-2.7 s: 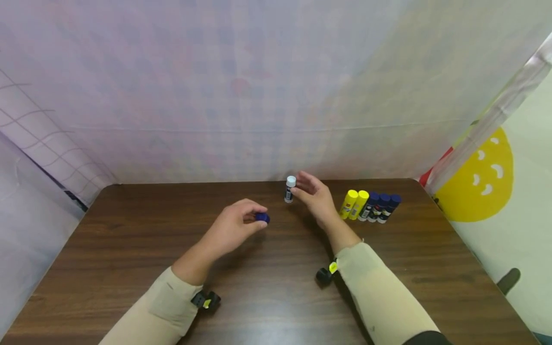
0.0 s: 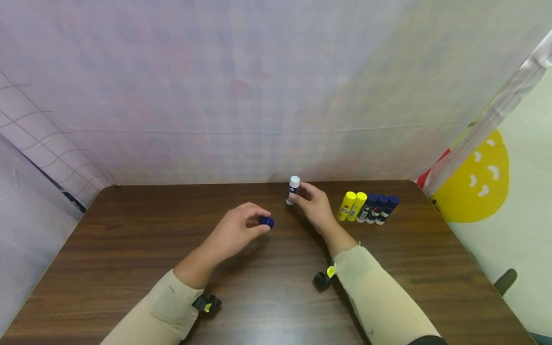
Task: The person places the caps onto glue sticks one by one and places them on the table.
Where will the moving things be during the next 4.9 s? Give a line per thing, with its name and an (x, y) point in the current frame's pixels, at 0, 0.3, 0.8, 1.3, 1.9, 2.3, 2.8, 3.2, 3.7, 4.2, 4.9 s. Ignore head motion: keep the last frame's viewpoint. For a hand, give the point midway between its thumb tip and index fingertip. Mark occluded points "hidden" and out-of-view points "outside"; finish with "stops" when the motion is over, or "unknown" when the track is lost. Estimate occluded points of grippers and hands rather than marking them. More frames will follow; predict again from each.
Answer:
dark blue glue stick cap: (267, 221) (267, 221) (266, 215) (264, 208) (263, 206) (263, 205) (263, 205) (264, 206) stops
glue stick with dark blue label: (293, 191) (295, 191) (296, 190) (293, 192) (285, 199) (281, 203) (278, 208) (278, 210) stops
left hand: (279, 220) (279, 219) (277, 215) (274, 208) (273, 207) (273, 206) (273, 207) stops
right hand: (298, 189) (299, 190) (302, 189) (299, 191) (290, 201) (287, 205) (284, 211) stops

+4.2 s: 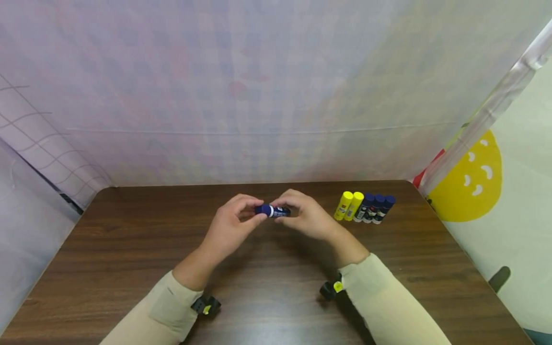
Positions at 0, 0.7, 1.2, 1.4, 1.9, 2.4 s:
dark blue glue stick cap: (263, 209) (264, 210) (264, 210) (264, 210) (268, 208) (301, 189)
glue stick with dark blue label: (279, 212) (279, 213) (279, 212) (279, 212) (283, 212) (308, 199)
right hand: (281, 213) (281, 214) (280, 214) (281, 214) (285, 213) (311, 199)

